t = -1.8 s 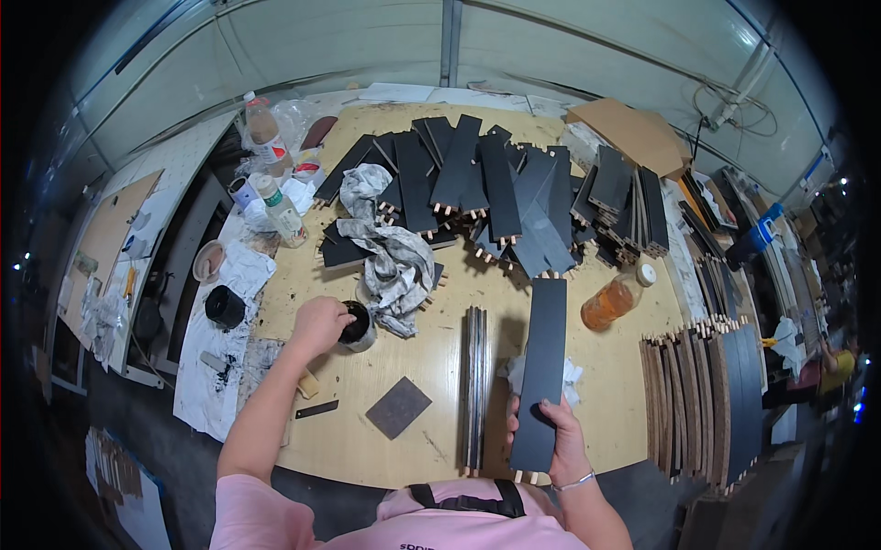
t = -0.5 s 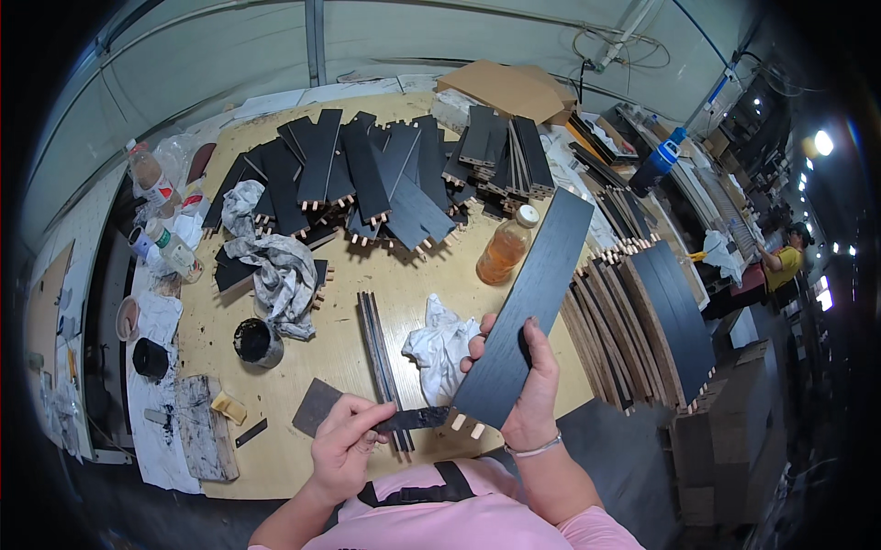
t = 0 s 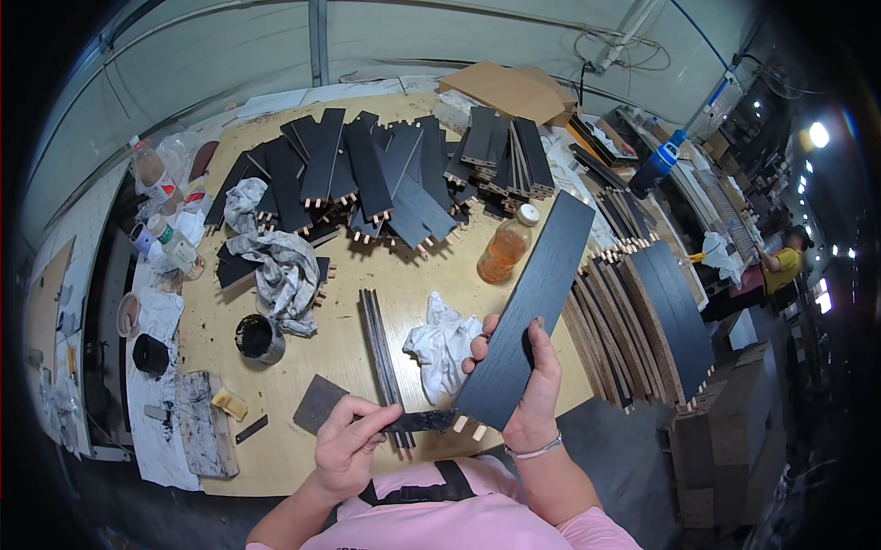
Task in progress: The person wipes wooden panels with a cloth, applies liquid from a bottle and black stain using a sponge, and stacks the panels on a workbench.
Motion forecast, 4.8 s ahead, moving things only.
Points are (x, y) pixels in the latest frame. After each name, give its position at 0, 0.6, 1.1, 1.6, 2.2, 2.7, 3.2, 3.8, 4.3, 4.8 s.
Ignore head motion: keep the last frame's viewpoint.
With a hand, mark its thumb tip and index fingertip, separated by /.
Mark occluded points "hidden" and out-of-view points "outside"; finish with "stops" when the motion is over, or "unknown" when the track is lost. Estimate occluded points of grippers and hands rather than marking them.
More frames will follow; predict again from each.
black wooden panel with dowels: (530, 311) (545, 312) (555, 317) (554, 318) (541, 325) (545, 322) (553, 318) (549, 320) (545, 323) (533, 324)
black-stained metal scraper blade: (418, 422) (417, 423) (428, 413) (429, 417) (434, 410) (430, 406) (433, 412) (432, 409) stops
left hand: (380, 427)/(395, 410) (376, 429)/(394, 417) (391, 421)/(402, 416) (398, 427)/(401, 429) (402, 420)/(404, 428) (399, 419)/(402, 426) (403, 420)/(406, 428) (396, 418)/(401, 423) stops
right hand: (540, 320)/(491, 326) (553, 325)/(505, 328) (568, 331)/(515, 329) (568, 333)/(514, 329) (560, 330)/(512, 327) (560, 330)/(513, 328) (567, 334)/(517, 328) (565, 332)/(515, 326) (560, 331)/(516, 324) (545, 330)/(508, 323)

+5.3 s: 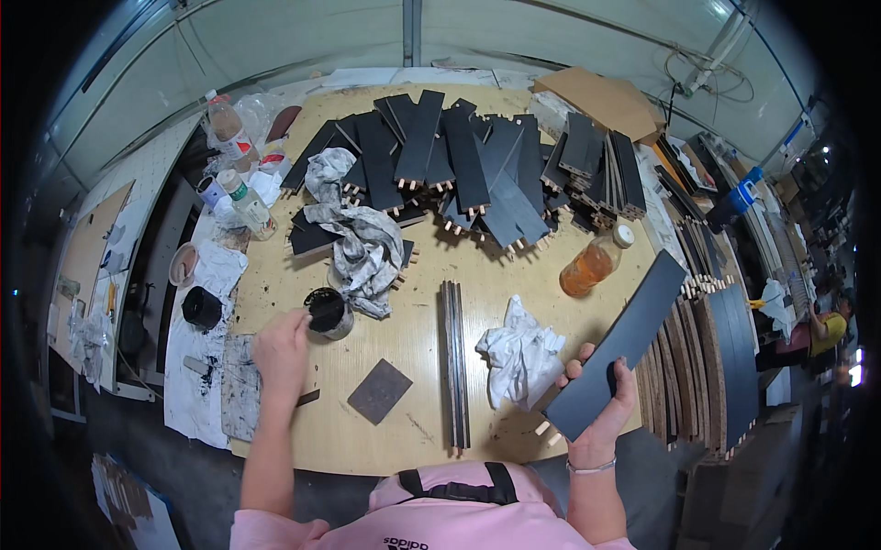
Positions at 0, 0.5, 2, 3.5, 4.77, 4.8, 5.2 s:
black wooden panel with dowels: (622, 346) (615, 345) (563, 400) (549, 350) (572, 353) (575, 353) (619, 357)
white cloth: (519, 353) (536, 354) (494, 342) (500, 325) stops
yellow sponge with black stain: (282, 372) (282, 372) (282, 372) (284, 372) (447, 414) (458, 418) (477, 440)
left hand: (309, 322)/(307, 318) (521, 377)/(528, 335) (518, 311)/(521, 294) (277, 376)/(285, 362) (446, 434)/(446, 382) (454, 436)/(455, 383) (471, 456)/(491, 422)
right hand: (626, 362)/(594, 353) (611, 365)/(595, 362) (599, 432)/(547, 443) (558, 344)/(541, 344) (588, 342)/(568, 341) (593, 342)/(574, 341) (639, 347)/(612, 347)

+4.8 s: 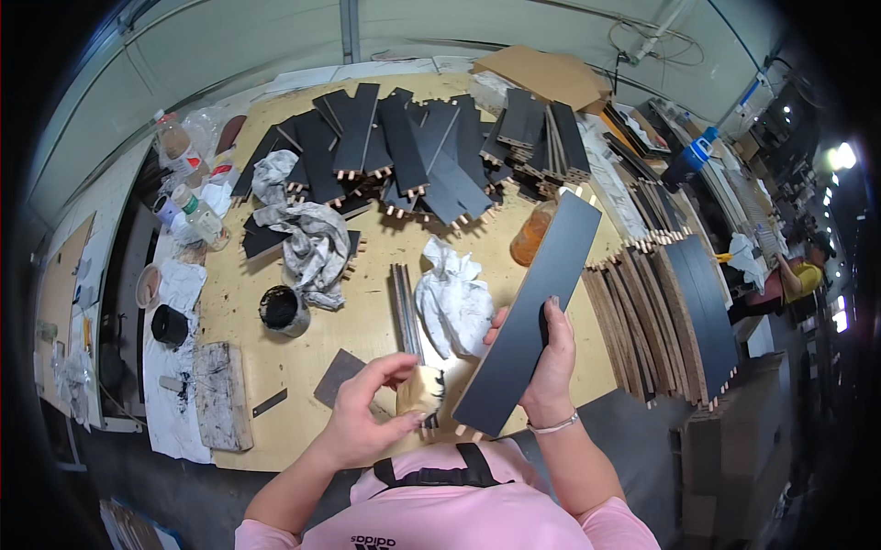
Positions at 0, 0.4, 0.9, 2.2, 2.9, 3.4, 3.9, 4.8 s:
black wooden panel with dowels: (531, 316) (577, 316) (563, 319) (541, 325) (504, 341) (526, 349) (505, 340) (520, 343)
yellow sponge with black stain: (420, 392) (450, 411) (519, 421) (465, 374) (516, 416) (466, 290) (537, 408) (210, 381)
left hand: (420, 411)/(414, 358) (440, 429)/(453, 392) (486, 432)/(509, 409) (443, 392)/(449, 354) (490, 425)/(512, 389) (456, 320)/(450, 270) (525, 417)/(537, 373) (193, 375)/(207, 380)
right hand: (548, 303)/(528, 304) (596, 304)/(568, 307) (583, 305)/(563, 305) (557, 308)/(543, 295) (503, 331)/(505, 304) (517, 338)/(489, 322) (514, 334)/(484, 323) (523, 332)/(495, 323)

